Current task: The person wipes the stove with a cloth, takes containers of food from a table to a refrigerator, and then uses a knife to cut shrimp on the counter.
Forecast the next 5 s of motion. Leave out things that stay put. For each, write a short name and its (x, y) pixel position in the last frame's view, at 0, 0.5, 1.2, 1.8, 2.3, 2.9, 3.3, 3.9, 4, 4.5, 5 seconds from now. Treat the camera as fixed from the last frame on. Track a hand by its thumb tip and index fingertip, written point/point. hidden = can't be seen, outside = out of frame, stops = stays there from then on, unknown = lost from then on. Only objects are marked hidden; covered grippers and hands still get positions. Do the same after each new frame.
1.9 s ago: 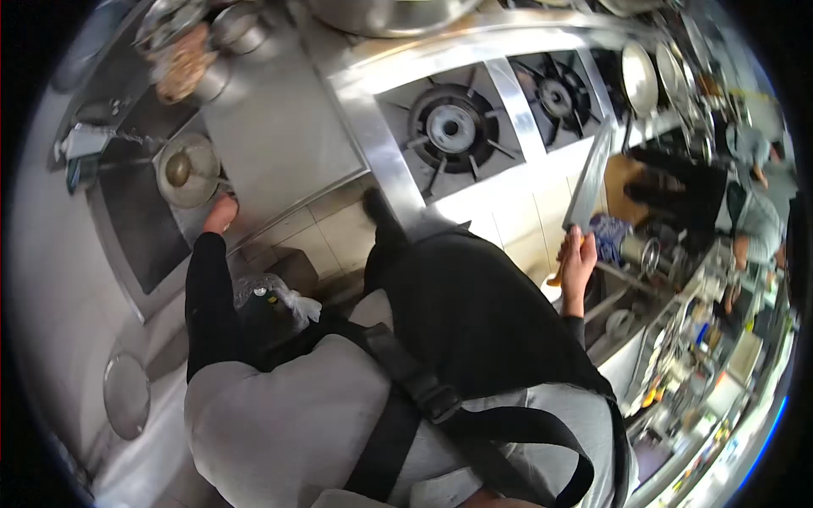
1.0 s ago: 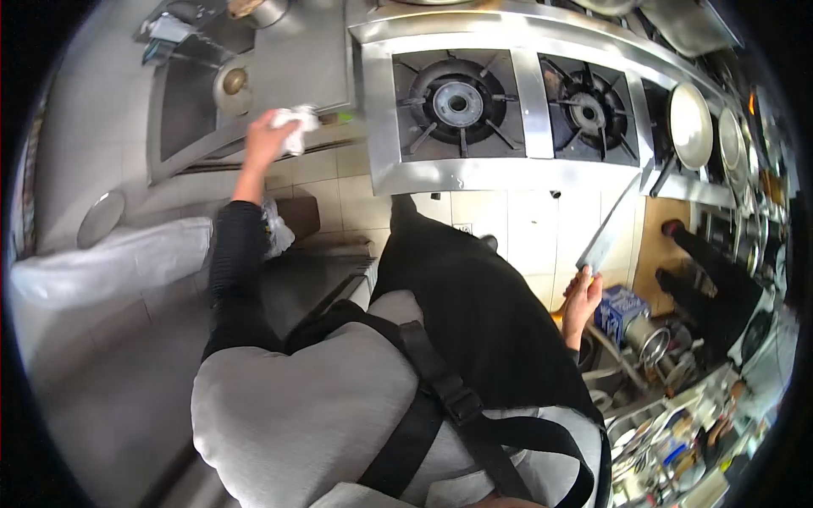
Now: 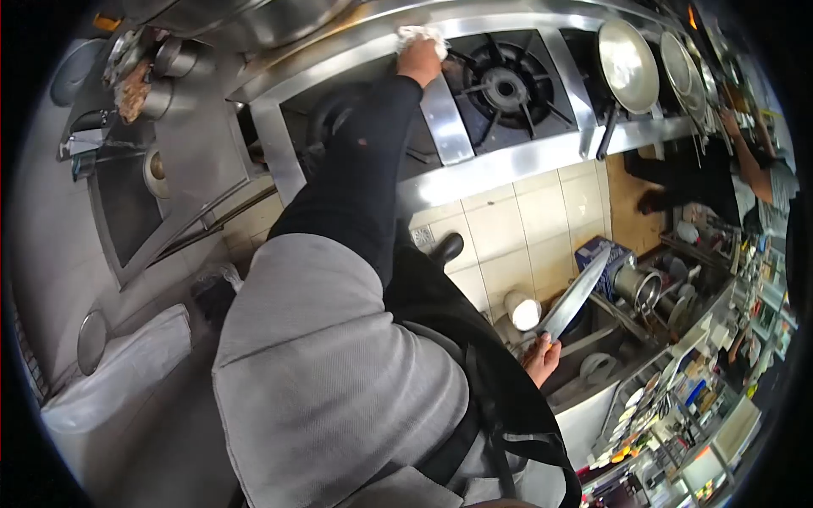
chef's knife with orange handle: (567, 306) (585, 305) (582, 330) (612, 266) (610, 286) (623, 269) (619, 267) (573, 258) (562, 235) (524, 177) (486, 244)
white cloth: (423, 41) (314, 224) (423, 199) (286, 100) (457, 175) (468, 183) (535, 134) (332, 223) (277, 250) (181, 195) (178, 164)
left hand: (434, 54)/(433, 50) (331, 247)/(325, 226) (395, 227)/(404, 206) (294, 93)/(288, 90) (460, 182)/(469, 168) (442, 205)/(451, 195) (528, 125)/(527, 113) (304, 251)/(308, 228) (259, 266)/(254, 247) (180, 214)/(171, 197) (178, 174)/(174, 154)
right hand: (549, 336)/(543, 343) (573, 330)/(567, 338) (567, 350)/(560, 359) (601, 288)/(595, 294) (596, 303)/(590, 310) (611, 290)/(606, 298) (605, 288)/(600, 298) (559, 283)/(554, 291) (554, 266)/(550, 274) (515, 214)/(511, 223) (464, 272)/(459, 277)

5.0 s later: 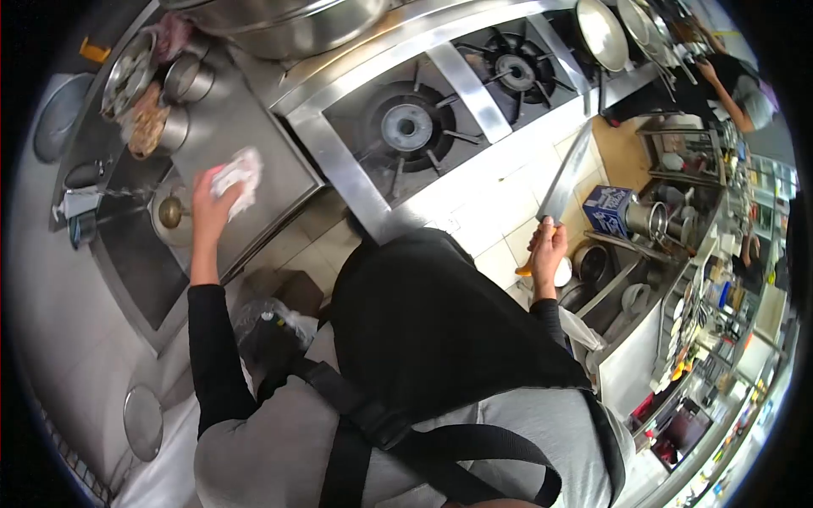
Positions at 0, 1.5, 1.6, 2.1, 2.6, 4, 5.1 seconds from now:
chef's knife with orange handle: (559, 193) (484, 155) (464, 150) (357, 171) (373, 183) (247, 131) (248, 146)
white cloth: (239, 178) (174, 322) (154, 344) (139, 354) (162, 302) (159, 275) (102, 211)
left hand: (242, 188)/(231, 168) (168, 312)/(154, 313) (151, 334)/(140, 341) (141, 323)/(137, 331) (158, 305)/(156, 307) (155, 271)/(160, 269) (117, 212)/(110, 205)
right hand: (549, 219)/(543, 226) (482, 196)/(484, 207) (462, 192)/(464, 204) (349, 222)/(358, 230) (367, 232)/(370, 239) (251, 175)/(240, 154) (108, 195)/(114, 184)

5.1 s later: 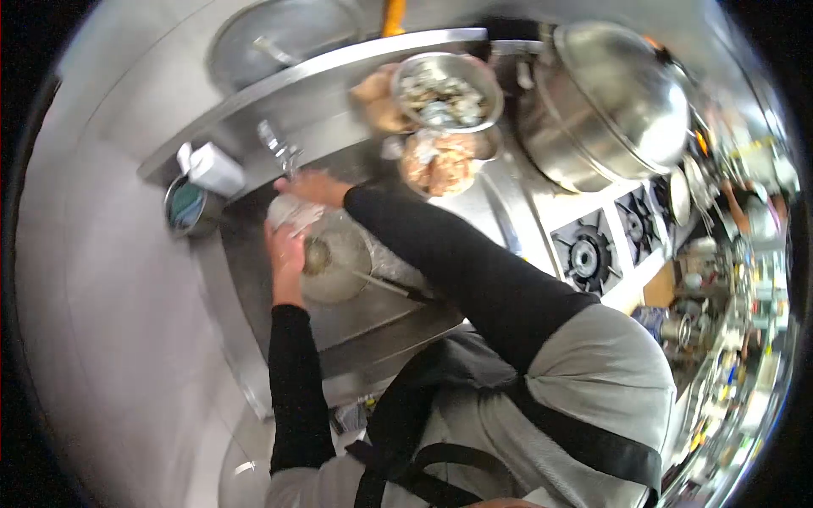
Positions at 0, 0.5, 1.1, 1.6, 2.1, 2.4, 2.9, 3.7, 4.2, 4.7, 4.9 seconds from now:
chef's knife with orange handle: (508, 231) (508, 231) (508, 231) (508, 231) (508, 231) (508, 231) (508, 231) (527, 245) (537, 264) stops
white cloth: (293, 212) (315, 211) (322, 234) (343, 251) (412, 283) (436, 275) (434, 299) (264, 404) stops
raw shrimp: hidden hidden hidden hidden hidden hidden hidden hidden hidden (471, 95) (529, 174)
left hand: (295, 225)/(278, 208) (327, 199)/(320, 181) (311, 204)/(320, 202) (357, 235)/(354, 236) (285, 182)/(290, 183) (295, 173)/(283, 161) (435, 285)/(418, 271) (318, 302)/(313, 304) (486, 118)/(478, 109) (473, 82)/(471, 72) (517, 169)/(515, 148)
right hand: (285, 195)/(288, 186) (309, 191)/(314, 190) (341, 232)/(327, 204) (346, 277)/(346, 273) (405, 304)/(402, 282) (430, 284)/(434, 270) (470, 290)/(464, 266) (551, 281)/(553, 265) (554, 303)/(558, 288) (563, 302)/(564, 289) (560, 295)/(560, 289)

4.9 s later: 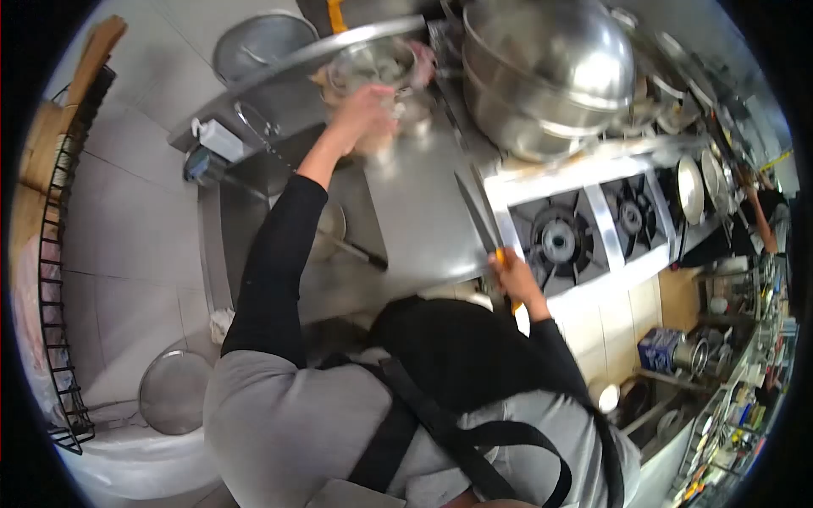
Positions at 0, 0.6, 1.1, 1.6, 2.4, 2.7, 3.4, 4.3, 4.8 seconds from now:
chef's knife with orange handle: (488, 231) (488, 266) (491, 264) (489, 261) (490, 261) (499, 262) (496, 258) stops
raw shrimp: (393, 112) (438, 221) (431, 198) stops
raw shrimp: hidden hidden hidden hidden (363, 77) (391, 88) (433, 166) stops
left hand: (388, 111)/(393, 96) (436, 228)/(435, 222) (421, 210)/(421, 203) (384, 114)/(386, 108) (371, 69)/(370, 68) (390, 78)/(394, 78) (375, 84)/(381, 76) (367, 75)/(373, 70) (371, 87)/(379, 83)
right hand: (492, 259)/(499, 257) (506, 284)/(508, 287) (505, 280)/(507, 287) (504, 281)/(507, 290) (504, 285)/(509, 293) (512, 283)/(514, 289) (509, 284)/(514, 290) stops

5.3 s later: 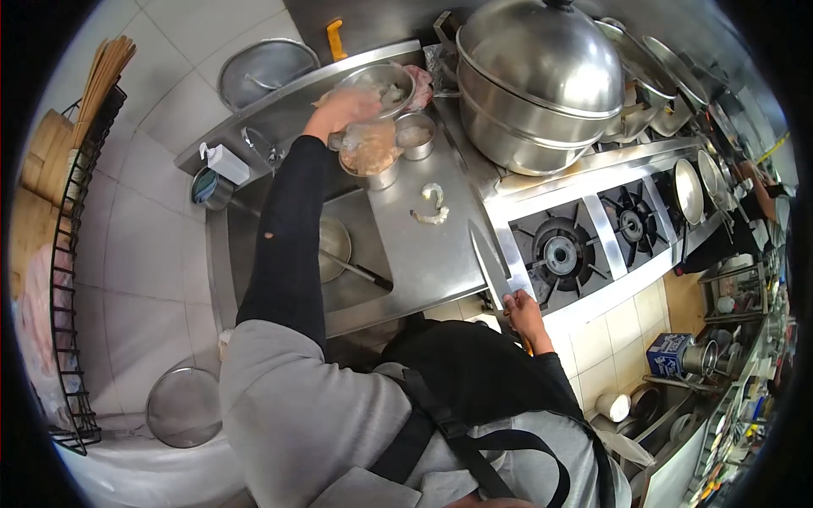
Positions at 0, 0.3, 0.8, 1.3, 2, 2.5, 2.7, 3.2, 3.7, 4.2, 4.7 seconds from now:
chef's knife with orange handle: (494, 274) (496, 274) (496, 275) (496, 275) (494, 276) (495, 283) (494, 284) (485, 296) (497, 265) (485, 267) (476, 271)
raw shrimp: hidden (379, 142) (394, 208) (395, 200) (396, 189) stops
raw shrimp: hidden (388, 139) (419, 199) (419, 199) (439, 195) (444, 239) (444, 239) (441, 238) (453, 245) stops
left hand: (373, 101)/(375, 101) (381, 136)/(389, 135) (420, 233)/(394, 211) (410, 138)/(405, 127) (444, 202)/(442, 188) (446, 246)/(442, 240) (445, 245)/(444, 238) (451, 234)/(443, 236) (449, 254)/(454, 246) stops
right hand: (507, 297)/(512, 305) (507, 295)/(512, 303) (508, 299)/(512, 306) (508, 299)/(514, 304) (510, 298)/(513, 306) (510, 299)/(515, 298) (509, 299)/(512, 300) (502, 316)/(504, 312) (511, 294)/(513, 282) (502, 289)/(502, 279) (495, 293)/(494, 280)

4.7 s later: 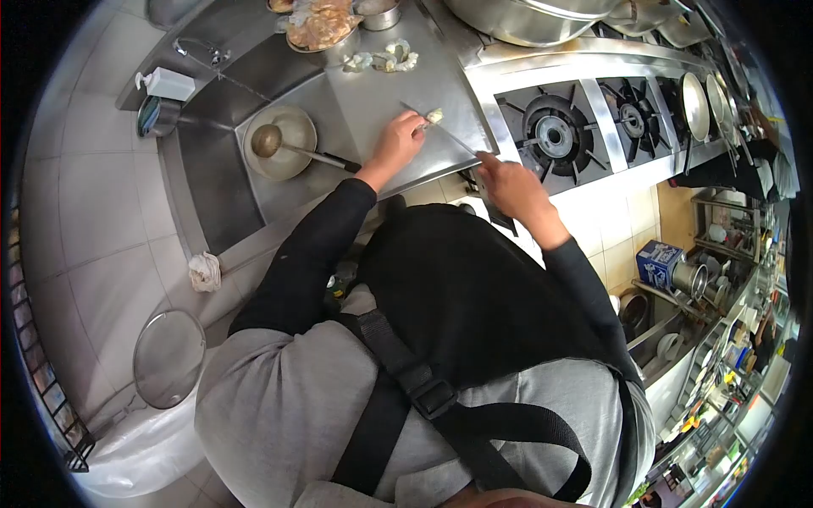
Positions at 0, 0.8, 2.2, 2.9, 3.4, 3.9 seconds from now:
chef's knife with orange handle: (459, 144) (457, 149) (467, 154) (460, 152) (462, 172) (477, 170)
raw shrimp: (431, 118) (428, 122) (439, 82) stops
raw shrimp: hidden hidden hidden hidden outside (401, 125)
left hand: (420, 132)/(425, 122) (419, 131)/(417, 124) (331, 54)/(330, 48) outside outside (368, 117)/(367, 110)
right hand: (483, 171)/(482, 155) (484, 178)/(483, 161) (500, 186)/(500, 174) (492, 192)/(493, 180) (495, 192)/(489, 195) (503, 190)/(508, 200)

